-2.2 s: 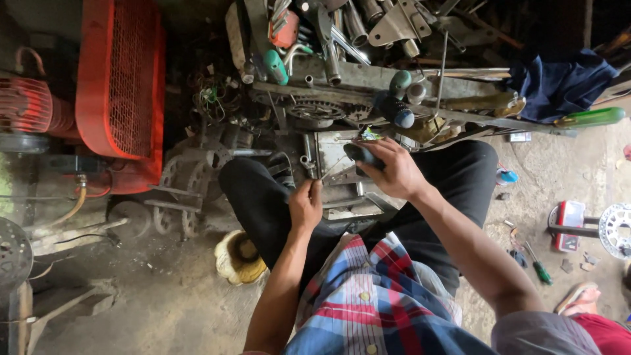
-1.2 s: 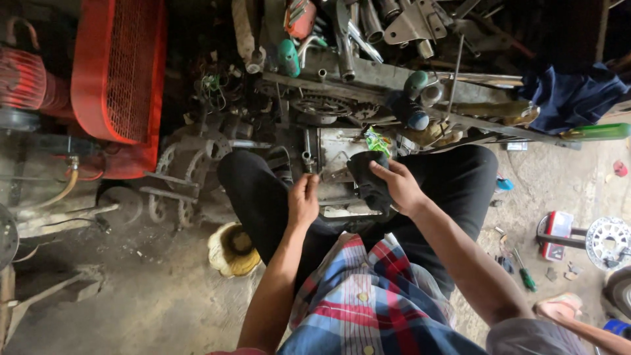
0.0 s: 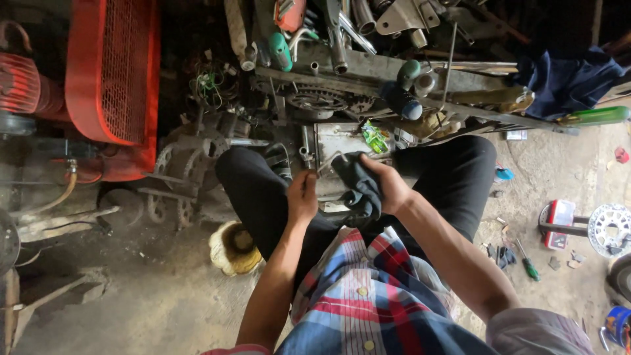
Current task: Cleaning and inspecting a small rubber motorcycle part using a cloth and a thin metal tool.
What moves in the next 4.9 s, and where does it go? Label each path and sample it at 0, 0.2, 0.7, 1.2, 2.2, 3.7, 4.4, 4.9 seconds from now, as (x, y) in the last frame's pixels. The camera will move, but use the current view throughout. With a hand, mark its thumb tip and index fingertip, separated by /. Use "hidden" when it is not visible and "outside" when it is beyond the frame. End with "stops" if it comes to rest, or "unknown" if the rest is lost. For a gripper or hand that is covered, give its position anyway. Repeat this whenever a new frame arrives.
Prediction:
dark grey cloth: (359, 185) (360, 182) (357, 187) (352, 192) (357, 173) (357, 148) stops
thin L-shaped metal hex key: (328, 163) (330, 164) (329, 167) (320, 173) (322, 153) (330, 164) stops
right hand: (365, 156)/(349, 173) (371, 150)/(346, 160) (366, 154)/(342, 165) (361, 161)/(334, 174) (360, 167)/(354, 162) (352, 158)/(354, 148) stops

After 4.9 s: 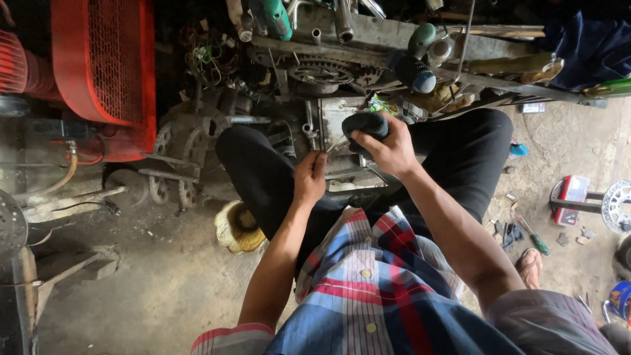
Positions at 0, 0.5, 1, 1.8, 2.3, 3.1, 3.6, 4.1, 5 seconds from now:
dark grey cloth: (364, 126) (370, 122) (349, 141) (381, 122) (376, 119) (382, 126) (382, 137) (379, 143) (367, 153)
thin L-shaped metal hex key: (335, 146) (341, 147) (334, 154) (354, 142) (348, 137) (351, 140) (347, 141) (350, 141) (344, 143)
left hand: (323, 155)/(327, 157) (328, 158)/(332, 167) (327, 161)/(325, 176) (349, 157)/(351, 159) (356, 155)/(356, 165) (341, 157)/(346, 169) (330, 157)/(332, 160) (332, 148)/(329, 151) (322, 148)/(320, 152)
right hand: (354, 137)/(357, 123) (365, 127)/(366, 119) (349, 147)/(346, 145) (381, 117)/(373, 119) (378, 118)/(368, 116) (384, 114)/(372, 114) (386, 111)/(370, 114) (374, 127)/(365, 134) (367, 129)/(357, 146)

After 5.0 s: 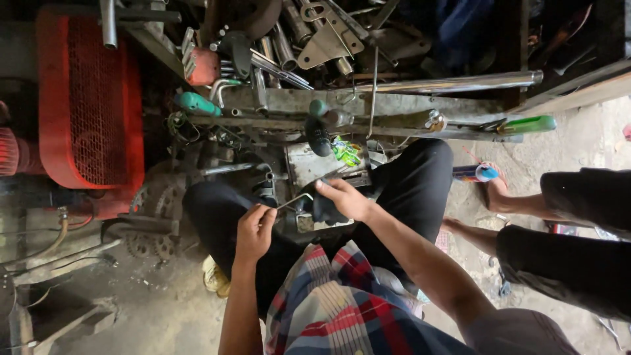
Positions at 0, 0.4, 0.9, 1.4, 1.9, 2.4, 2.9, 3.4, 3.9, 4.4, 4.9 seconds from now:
dark grey cloth: (323, 204) (327, 202) (316, 197) (313, 193) (299, 204) (307, 199) (302, 231) (303, 221) (291, 224) (291, 225) (303, 208)
thin L-shaped metal hex key: (293, 201) (292, 200) (292, 196) (299, 206) (269, 199) (241, 200) (256, 194) (289, 172) (292, 179) (290, 182) (284, 207)
left hand: (272, 209)/(272, 212) (273, 207)/(271, 209) (279, 203)/(277, 203) (293, 217)/(295, 217) (278, 196)/(279, 197) (241, 194)/(256, 201) (250, 189)/(270, 190) (289, 218)/(282, 213) (278, 215)/(280, 217) (278, 217)/(280, 216) (269, 210)/(273, 209)
right hand: (319, 183)/(316, 196) (332, 169)/(306, 184) (307, 191)/(317, 194) (312, 198)/(315, 187) (301, 219)/(300, 206) (314, 209)/(317, 201) (290, 215)/(287, 221) (297, 205)/(290, 210) (287, 215)/(283, 213) (288, 211)/(283, 208) (303, 198)/(298, 192)

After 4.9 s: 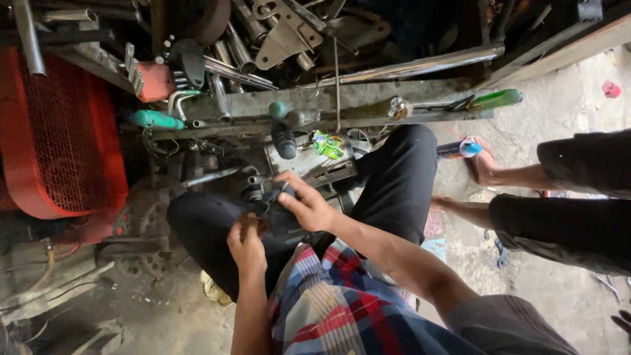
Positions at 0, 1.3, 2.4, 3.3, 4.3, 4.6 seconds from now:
dark grey cloth: (282, 209) (277, 220) (280, 216) (272, 217) (270, 216) (289, 224)
left hand: (251, 215)/(255, 214) (263, 210)/(257, 209) (271, 220)/(270, 223) (269, 226)/(263, 223) (253, 216)/(249, 208) (263, 218)/(258, 212)
right hand: (280, 199)/(275, 194) (272, 222)/(266, 203) (275, 222)/(275, 210) (273, 220)/(264, 207) (269, 222)/(269, 210) (277, 222)/(278, 217)

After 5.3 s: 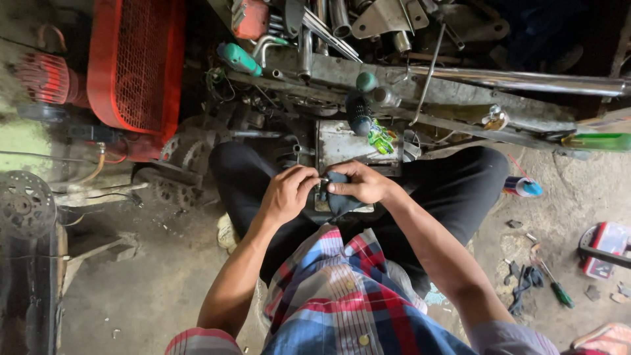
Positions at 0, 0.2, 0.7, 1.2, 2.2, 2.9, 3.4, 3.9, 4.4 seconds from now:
dark grey cloth: (339, 194) (344, 196) (324, 175) (327, 181) (321, 174) (323, 187) (329, 177) (330, 167) (335, 170)
thin L-shaped metal hex key: (322, 179) (322, 176) (313, 179) (308, 162) (278, 155) (282, 158) (291, 163) (309, 176) (316, 180)
left hand: (317, 181)/(316, 176) (312, 176)/(312, 173) (318, 180)/(313, 187) (290, 163)/(298, 163) (273, 155)/(280, 153) (275, 155)/(283, 155) (284, 157)/(292, 157) (306, 173)/(306, 174) (311, 183)/(315, 183)
right hand: (328, 189)/(326, 189) (330, 189)/(331, 191) (323, 183)/(325, 170) (320, 180)/(332, 176) (321, 166)/(317, 155) (314, 184)/(314, 175) (321, 166)/(318, 165) (330, 155)/(326, 143) (335, 152)/(334, 151)

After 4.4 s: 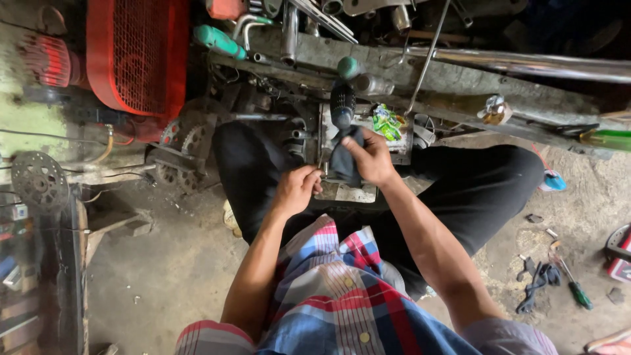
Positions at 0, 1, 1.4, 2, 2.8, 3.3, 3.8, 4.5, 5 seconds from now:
dark grey cloth: (344, 160) (337, 162) (332, 164) (350, 156) (331, 166) (326, 186) (320, 183) (331, 153) (329, 156)
thin L-shaped metal hex key: (324, 170) (321, 152) (313, 150) (316, 155) (317, 167) (310, 149) (303, 156) (310, 152) (305, 163)
left hand: (319, 173)/(323, 173) (319, 164)/(322, 165) (311, 163)/(312, 163) (307, 163)/(305, 161) (317, 171)/(315, 161) (320, 160)/(324, 163) (296, 153)/(296, 148) (302, 160)/(303, 169) (302, 161)/(298, 185)
right hand: (345, 141)/(344, 140) (343, 153)/(329, 128) (342, 156)/(337, 132) (346, 147)/(346, 144) (337, 162)/(335, 153) (331, 182)/(326, 165) (328, 178)/(328, 163) (340, 153)/(338, 131) (339, 153)/(336, 137)

